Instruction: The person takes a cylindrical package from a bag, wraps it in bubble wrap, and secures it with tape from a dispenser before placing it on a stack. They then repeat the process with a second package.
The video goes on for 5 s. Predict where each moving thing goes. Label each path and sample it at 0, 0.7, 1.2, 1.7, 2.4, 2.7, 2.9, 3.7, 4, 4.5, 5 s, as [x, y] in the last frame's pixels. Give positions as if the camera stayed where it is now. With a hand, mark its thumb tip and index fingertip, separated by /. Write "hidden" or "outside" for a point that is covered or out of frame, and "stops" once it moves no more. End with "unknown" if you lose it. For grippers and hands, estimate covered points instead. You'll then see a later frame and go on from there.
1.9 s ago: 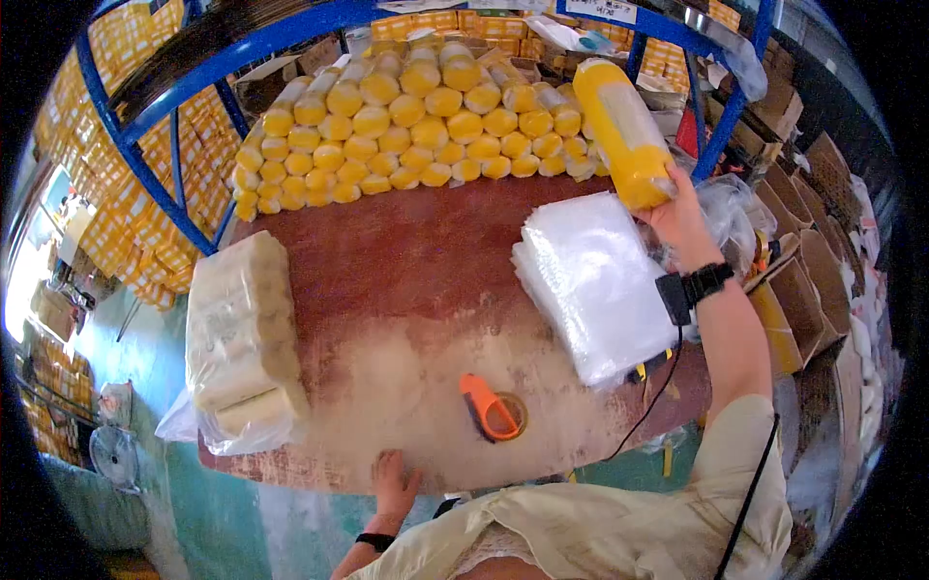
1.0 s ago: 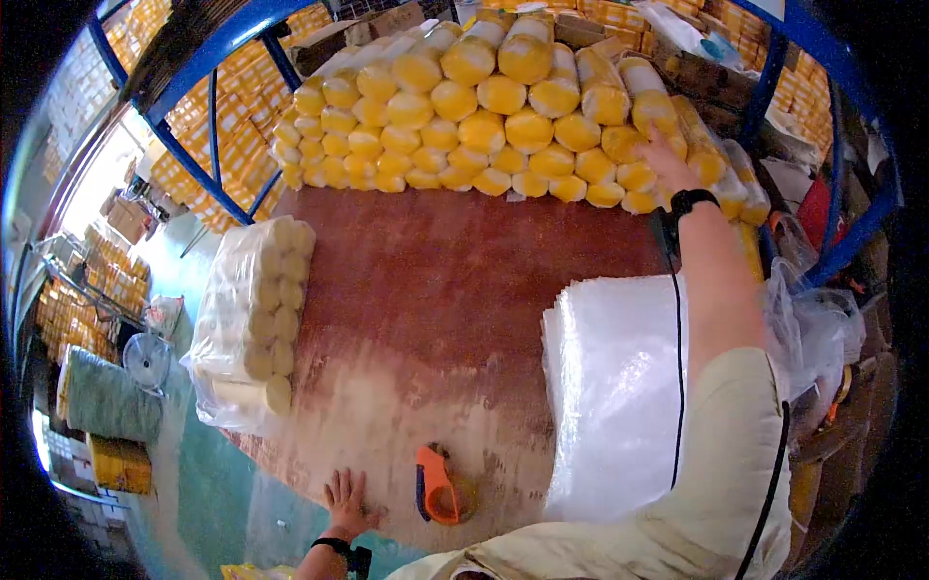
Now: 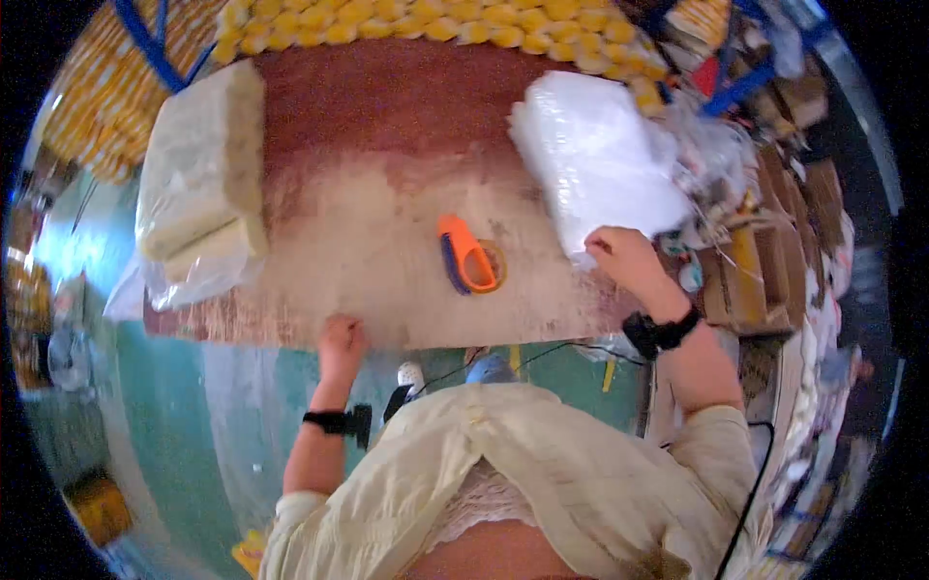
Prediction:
clear bubble wrap bag: [602, 159] [596, 165] [470, 101] [318, 215] [334, 216] [324, 246] [333, 241] [314, 232] [328, 240] [346, 250] [360, 244]
cream cylindrical package with green print: [203, 249] [203, 249] [203, 249] [203, 249] [203, 249] [187, 236] [192, 250] [382, 327] [408, 362] [418, 374] [428, 363]
left hand: [357, 327]/[355, 326] [360, 321]/[360, 318] [352, 235]/[422, 204] [292, 308]/[289, 281] [309, 308]/[312, 298] [299, 319]/[301, 304] [306, 323]/[309, 309] [308, 297]/[311, 293] [341, 304]/[339, 297] [364, 318]/[361, 299] [370, 307]/[371, 298]
right hand: [593, 251]/[594, 242] [651, 142]/[671, 134] [515, 255]/[511, 262] [338, 279]/[335, 284] [195, 250]/[184, 234] [192, 245]/[172, 208] [197, 256]/[177, 216] [373, 384]/[381, 333] [414, 415]/[419, 369] [420, 411]/[426, 375] [428, 395]/[443, 360]

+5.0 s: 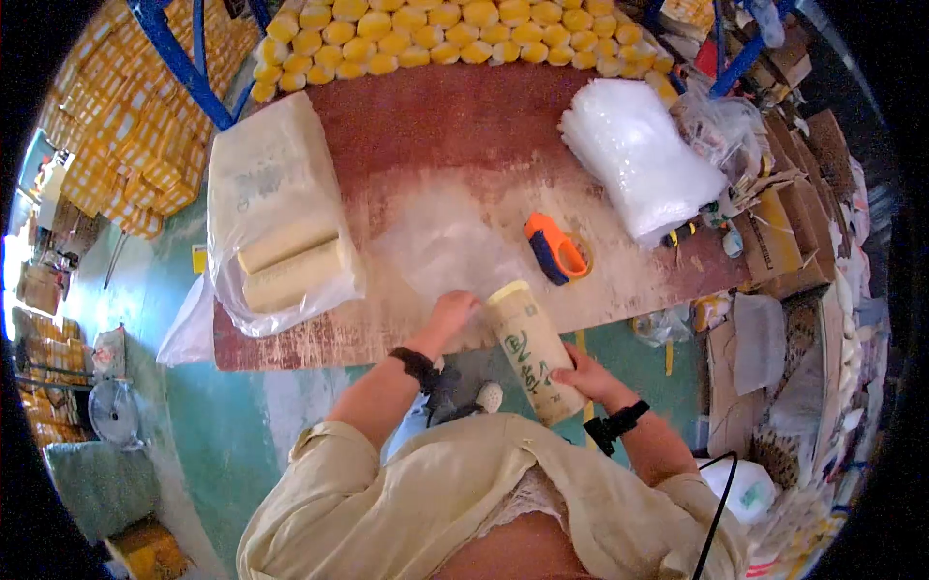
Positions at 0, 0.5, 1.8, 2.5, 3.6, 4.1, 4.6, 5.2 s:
clear bubble wrap bag: [450, 254] [483, 240] [405, 217] [417, 234] [347, 216] [431, 273] [434, 265] [457, 253]
cream cylindrical package with green print: [534, 352] [524, 351] [464, 279] [457, 283] [390, 235] [427, 290] [423, 281] [443, 275]
left hand: [478, 306]/[475, 300] [486, 295]/[489, 290] [427, 279]/[427, 272] [428, 308]/[424, 311] [287, 216]/[282, 182] [429, 255]/[432, 251] [396, 265]/[401, 260] [450, 284]/[471, 254]
right hand: [551, 374]/[553, 344] [540, 369]/[543, 339] [456, 297]/[477, 271] [481, 275]/[478, 275] [379, 149]/[378, 146] [497, 218]/[482, 194] [484, 250]/[483, 246] [524, 283]/[520, 269]

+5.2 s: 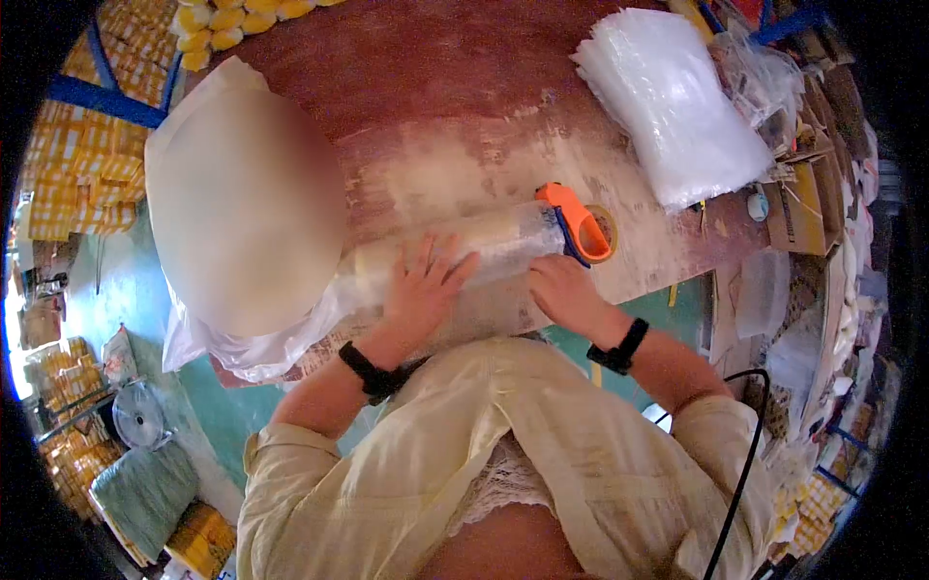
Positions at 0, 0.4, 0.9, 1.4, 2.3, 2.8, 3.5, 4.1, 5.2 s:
clear bubble wrap bag: [457, 254] [446, 218] [422, 218] [433, 148] [424, 98] [440, 154] [428, 139] [425, 144] [485, 175]
cream cylindrical package with green print: [440, 258] [431, 220] [417, 220] [426, 151] [418, 101] [437, 156] [422, 142] [418, 147] [485, 178]
orange and blue tape dispenser: [576, 223] [579, 213] [515, 243] [505, 214] [510, 143] [522, 231] [502, 227] [378, 174] [533, 259]
left hand: [452, 289]/[474, 256] [436, 238]/[472, 217] [438, 233]/[468, 213] [422, 168]/[430, 119] [407, 120]/[433, 76] [426, 166]/[441, 123] [419, 173]/[441, 110] [365, 205]/[343, 159] [473, 210]/[438, 175]
right hand: [541, 287]/[536, 274] [566, 251]/[590, 221] [520, 255]/[515, 248] [508, 222]/[501, 222] [529, 130]/[513, 140] [537, 232]/[526, 245] [506, 195]/[497, 213] [382, 170]/[392, 190] [541, 262]/[542, 267]

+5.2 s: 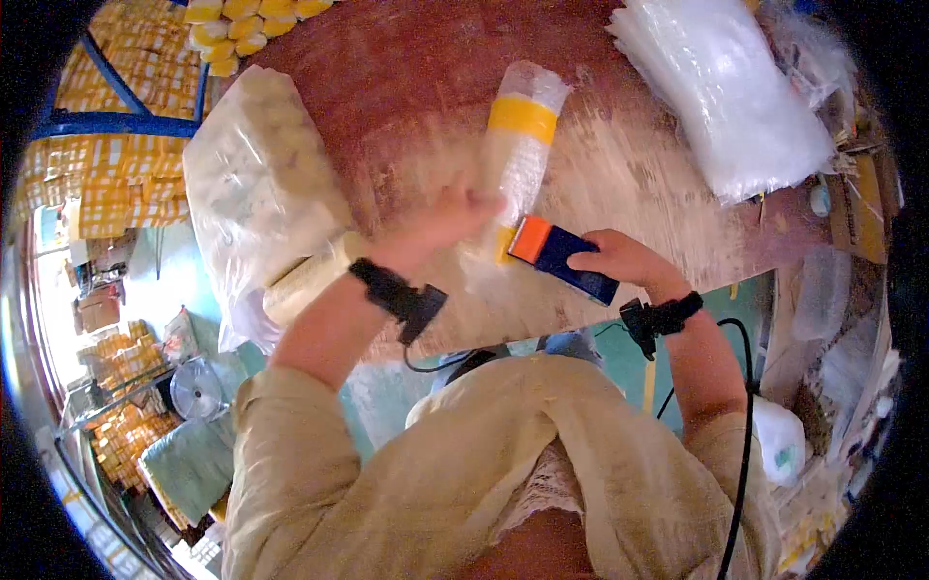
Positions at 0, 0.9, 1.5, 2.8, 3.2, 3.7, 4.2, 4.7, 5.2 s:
clear bubble wrap bag: [512, 167] [574, 196] [517, 194] [439, 195] [422, 195] [389, 194] [455, 209] [436, 206] [430, 202]
cream cylindrical package with green print: [512, 170] [574, 199] [516, 197] [439, 197] [422, 197] [389, 197] [456, 212] [437, 209] [431, 205]
orange and blue tape dispenser: [563, 260] [641, 264] [609, 277] [571, 262] [530, 256] [458, 258] [540, 286] [503, 283] [541, 261]
left hand: [497, 206]/[465, 168] [594, 189]/[607, 180] [528, 212]/[541, 184] [431, 221]/[412, 165] [451, 243]/[440, 199] [397, 224]/[354, 185] [464, 239]/[416, 190] [433, 232]/[407, 190] [430, 233]/[394, 195]
right hand: [571, 263]/[577, 266] [653, 272]/[648, 263] [628, 286]/[631, 267] [580, 266]/[590, 252] [530, 261]/[551, 248] [461, 264]/[478, 250] [549, 296]/[562, 282] [489, 285]/[520, 272] [547, 267]/[564, 259]

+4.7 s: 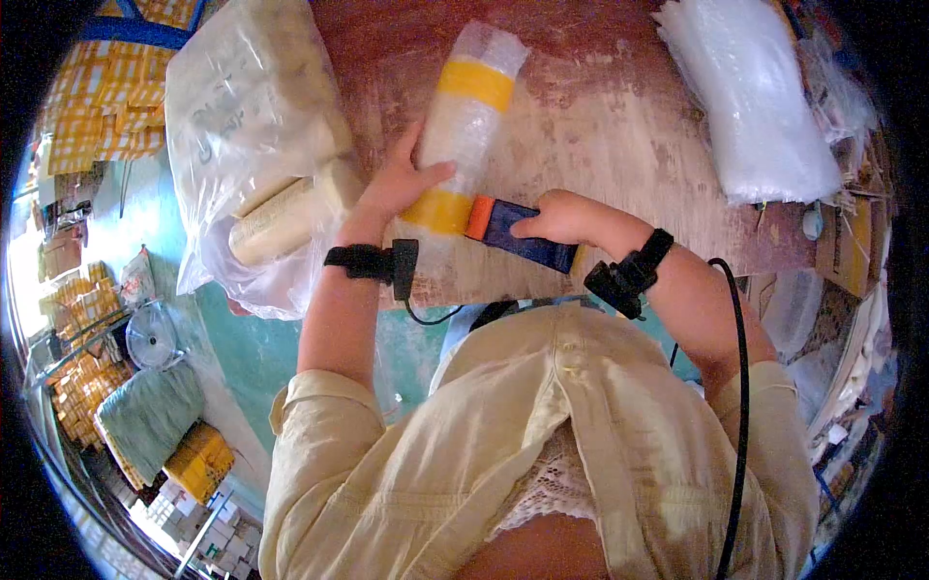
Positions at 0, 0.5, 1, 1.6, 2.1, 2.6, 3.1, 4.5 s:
clear bubble wrap bag: [457, 142] [452, 137] [459, 147] [474, 147] [499, 203] [497, 187] [506, 190] [482, 170]
cream cylindrical package with green print: [457, 145] [452, 140] [458, 150] [480, 156] [499, 210] [497, 187] [506, 190] [482, 170]
orange and blue tape dispenser: [523, 235] [567, 218] [626, 191] [626, 191] [626, 191] [626, 191] [626, 176] [644, 278]
left hand: [451, 169]/[424, 121] [445, 170]/[411, 123] [472, 128]/[450, 90] [492, 198]/[432, 110] [470, 187]/[461, 147] [479, 213]/[472, 169] [499, 244]/[485, 170] [515, 227]/[494, 157]
right hand: [510, 235]/[538, 227] [575, 225]/[588, 221] [519, 167]/[529, 153] [500, 215]/[533, 104] [513, 213]/[518, 153] [608, 152]/[608, 123] [638, 219]/[657, 193] [725, 264]/[665, 247]

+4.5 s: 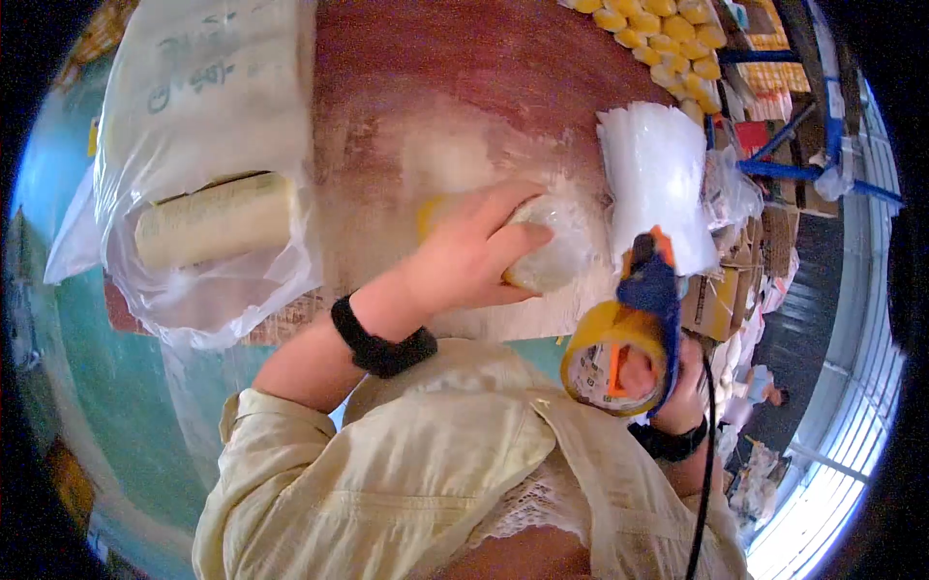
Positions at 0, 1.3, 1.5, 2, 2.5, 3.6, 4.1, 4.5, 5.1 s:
clear bubble wrap bag: [515, 236] [497, 235] [498, 241] [475, 239] [480, 236] [503, 246] [488, 287] stops
cream cylindrical package with green print: [515, 236] [497, 235] [498, 241] [475, 239] [480, 236] [503, 246] [488, 287] stops
orange and blue tape dispenser: [627, 331] [630, 306] [639, 294] [606, 279] [609, 273] [641, 295] [636, 305] [624, 298] [624, 292]
left hand: [524, 287]/[546, 233] [519, 296]/[538, 255] [524, 308]/[539, 263] [517, 307]/[530, 260] [521, 291]/[525, 249] [527, 303]/[532, 263] [568, 313]/[575, 278] [588, 266]/[608, 245] [584, 250]/[588, 236]
right hand: [685, 323]/[635, 311] [692, 306]/[635, 290] [700, 292]/[645, 292] [653, 257]/[618, 265] [663, 252]/[620, 256] [684, 298]/[653, 296] [671, 286]/[642, 283] [657, 268]/[624, 261] [654, 265]/[619, 258]

